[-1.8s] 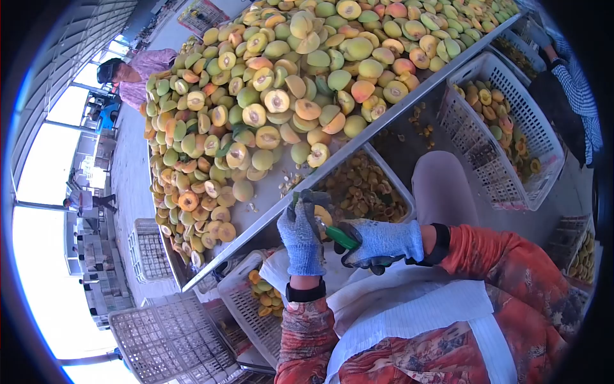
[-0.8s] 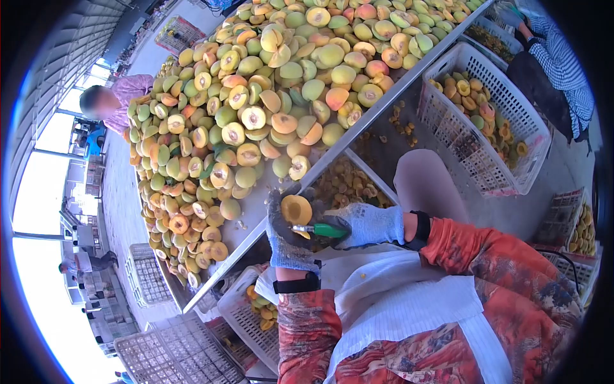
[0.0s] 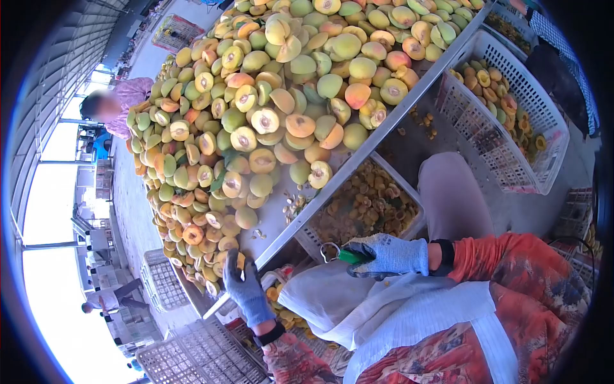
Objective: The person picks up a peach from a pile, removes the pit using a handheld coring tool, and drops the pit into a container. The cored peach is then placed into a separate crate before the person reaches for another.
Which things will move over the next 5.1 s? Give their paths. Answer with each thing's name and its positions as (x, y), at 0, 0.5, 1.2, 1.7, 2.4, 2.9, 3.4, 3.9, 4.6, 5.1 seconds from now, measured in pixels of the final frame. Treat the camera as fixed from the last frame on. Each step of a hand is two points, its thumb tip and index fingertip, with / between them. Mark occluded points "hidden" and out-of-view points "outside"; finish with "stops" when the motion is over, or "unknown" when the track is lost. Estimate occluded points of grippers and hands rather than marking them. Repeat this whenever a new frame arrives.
green-handled coring tool: (345, 255) (374, 230) (338, 283) (338, 279) (353, 287) (355, 226) (350, 229) (331, 264) (345, 248) (323, 256)
yellow peach half: (261, 184) (256, 219) (315, 286) (317, 275) (333, 272) (305, 239) (313, 257) (314, 260) hidden hidden
yellow-green peach half: (247, 217) (247, 217) (247, 217) (247, 217) (247, 217) (247, 217) (247, 217) (247, 217) (249, 233) (275, 261)
peach pit: hidden (257, 220) (315, 287) (316, 275) (332, 276) (339, 214) hidden hidden hidden hidden
left hand: (250, 261)/(232, 251) (256, 225)/(249, 210) (292, 282)/(302, 258) (302, 275)/(301, 261) (309, 255)/(317, 245) (290, 241)/(290, 219) (291, 247)/(306, 229) (301, 250)/(301, 232) (249, 241)/(234, 247) (252, 264)/(261, 238)
right hand: (354, 275)/(349, 260) (378, 250)/(367, 232) (342, 300)/(345, 277) (350, 289)/(346, 262) (359, 311)/(355, 296) (346, 248)/(351, 229) (356, 247)/(352, 220) (349, 274)/(338, 256) (350, 265)/(345, 240) (335, 271)/(329, 243)

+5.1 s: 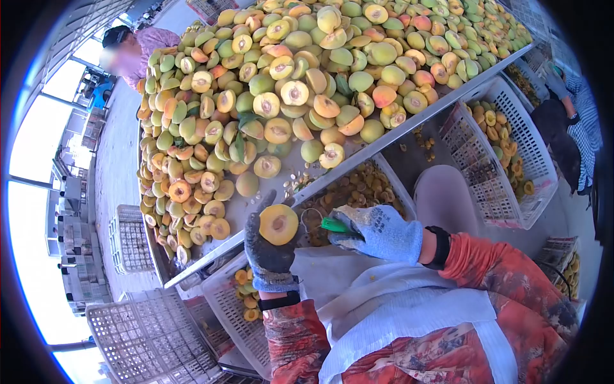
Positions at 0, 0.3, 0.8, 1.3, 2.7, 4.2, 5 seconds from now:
green-handled coring tool: (332, 225) (342, 240) (358, 250) (350, 249) (362, 238) (363, 216) (328, 232)
yellow-green peach half: (278, 224) (318, 234) (337, 245) (345, 226) (354, 215) hidden hidden
yellow-green peach half: (268, 166) (268, 166) (268, 166) (268, 166) (268, 166) (268, 166) (291, 228)
left hand: (258, 218)/(269, 197) (292, 220)/(312, 201) (325, 238)/(320, 221) (354, 226)/(326, 206) (349, 215)/(341, 192) (233, 237)/(232, 233) (274, 219)/(278, 196)
right hand: (342, 242)/(341, 213) (348, 255)/(353, 234) (357, 265)/(364, 268) (354, 273)/(351, 260) (368, 266)/(365, 259) (368, 230)/(368, 207) (337, 251)/(333, 216)

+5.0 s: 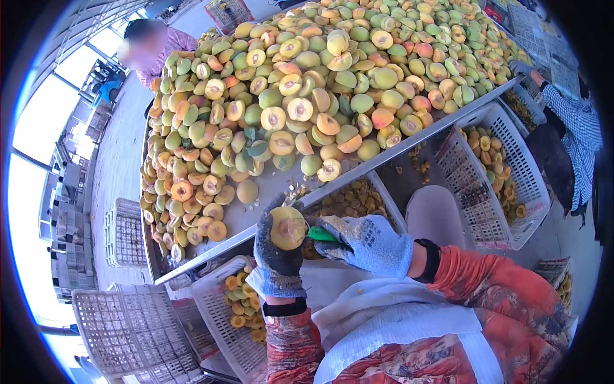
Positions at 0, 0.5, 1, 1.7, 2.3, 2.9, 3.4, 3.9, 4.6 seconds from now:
green-handled coring tool: (320, 234) (331, 260) (336, 242) (321, 256) (336, 243) (346, 243) (345, 238) (351, 235) (360, 232)
yellow-green peach half: (287, 228) (306, 253) (309, 228) (286, 244) (312, 226) (331, 223) (334, 225) (330, 224) (343, 227)
left hand: (272, 218)/(278, 200) (304, 247)/(295, 227) (292, 224)/(291, 213) (276, 241)/(267, 228) (308, 215)/(299, 201) (313, 218)/(321, 205) (331, 237)/(325, 217) (312, 218)/(323, 219) (347, 217)/(341, 200)
right hand: (328, 252)/(326, 220) (334, 278)/(337, 258) (350, 256)/(343, 233) (331, 279)/(309, 257) (337, 271)/(329, 246) (352, 267)/(345, 249) (345, 256)/(338, 250) (350, 265)/(343, 250) (376, 248)/(373, 228)

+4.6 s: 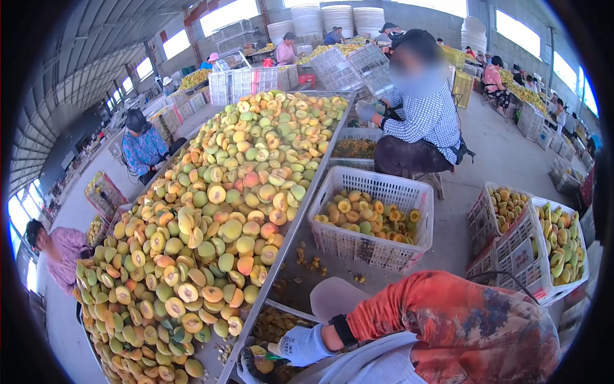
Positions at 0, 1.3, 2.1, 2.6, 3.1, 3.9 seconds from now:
green-handled coring tool: (272, 356) (270, 366) (258, 372) (262, 361) (254, 358) (269, 351)
yellow-green peach half: (260, 360) (251, 369) (240, 370) (243, 355) (232, 359) (216, 370)
left hand: (256, 353)/(248, 344) (233, 367)/(236, 358) (230, 370)/(226, 362) (226, 353)/(232, 349) (212, 364)/(218, 352) (200, 374)/(206, 360)
right hand: (290, 358)/(279, 349) (284, 370)/(267, 356) outside/(266, 382) (274, 369)/(262, 357) (264, 369)/(256, 358) (278, 356)/(270, 344)

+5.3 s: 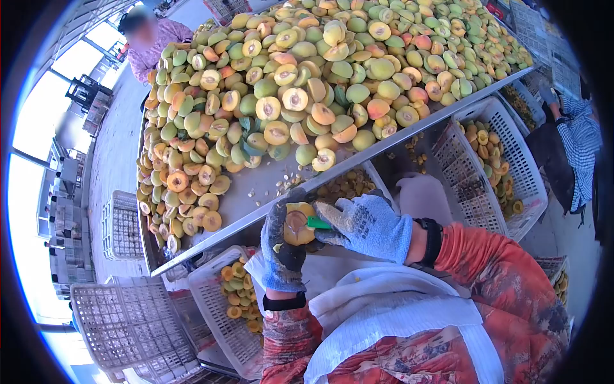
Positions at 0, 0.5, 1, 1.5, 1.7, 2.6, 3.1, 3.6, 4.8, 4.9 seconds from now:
green-handled coring tool: (318, 223) (337, 248) (328, 234) (334, 248) (344, 235) (342, 225) (310, 219) (343, 215) (332, 217) (332, 218)
yellow-orange peach half: (298, 224) (315, 242) (304, 217) (308, 229) (311, 217) (290, 194) (294, 199) hidden hidden hidden
yellow-green peach half: (323, 159) (323, 159) (323, 159) (323, 159) (323, 159) (323, 159) (323, 159) (323, 159) (311, 210) (312, 213)
peach pit: (296, 224) (316, 245) (307, 218) (312, 233) (318, 218) (322, 221) hidden hidden hidden hidden
left hand: (273, 208)/(292, 197) (308, 230)/(309, 215) (293, 211)/(285, 197) (295, 216)/(298, 203) (293, 199)/(308, 191) (269, 180)/(284, 170) (273, 187)/(291, 176) (231, 235)/(227, 227) (295, 199)/(311, 187) (295, 199)/(310, 187)
right hand: (331, 235)/(323, 206) (345, 260)/(337, 232) (334, 254)/(327, 229) (340, 271)/(329, 265) (348, 255)/(331, 253) (347, 236)/(342, 210) (334, 225)/(320, 207) (345, 230)/(345, 208) (335, 233)/(344, 212) (336, 235)/(345, 213)

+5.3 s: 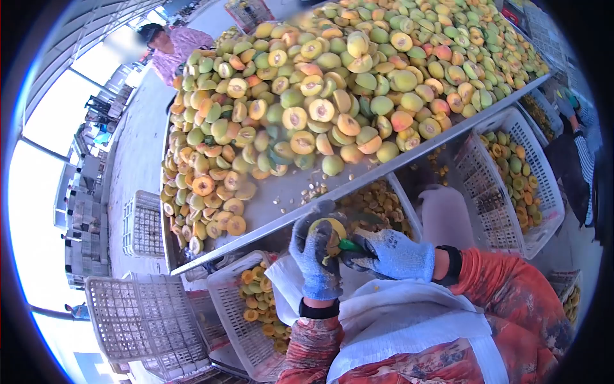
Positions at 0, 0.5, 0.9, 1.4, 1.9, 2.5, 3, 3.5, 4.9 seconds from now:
green-handled coring tool: (349, 246) (353, 231) (328, 252) (333, 246) (339, 240) (347, 219) (349, 227) (360, 228) (356, 219)
yellow-green peach half: (329, 236) (326, 214) (314, 228) (317, 222) (326, 215) (329, 192) (337, 201) (333, 204) (327, 210)
left hand: (323, 227)/(323, 212) (313, 207)/(313, 196) (306, 210)/(303, 208) (309, 202)/(307, 202) (317, 192)/(316, 192) (319, 177)/(322, 175) (330, 180)/(332, 175) (323, 184)/(337, 179) (323, 204)/(323, 189)
right hand: (352, 259)/(354, 243) (361, 252)/(353, 219) (334, 277)/(317, 250) (338, 279)/(327, 246) (344, 266)/(329, 241) (344, 249)/(340, 213) (349, 257)/(338, 226) (365, 255)/(348, 245) (360, 236)/(364, 208)

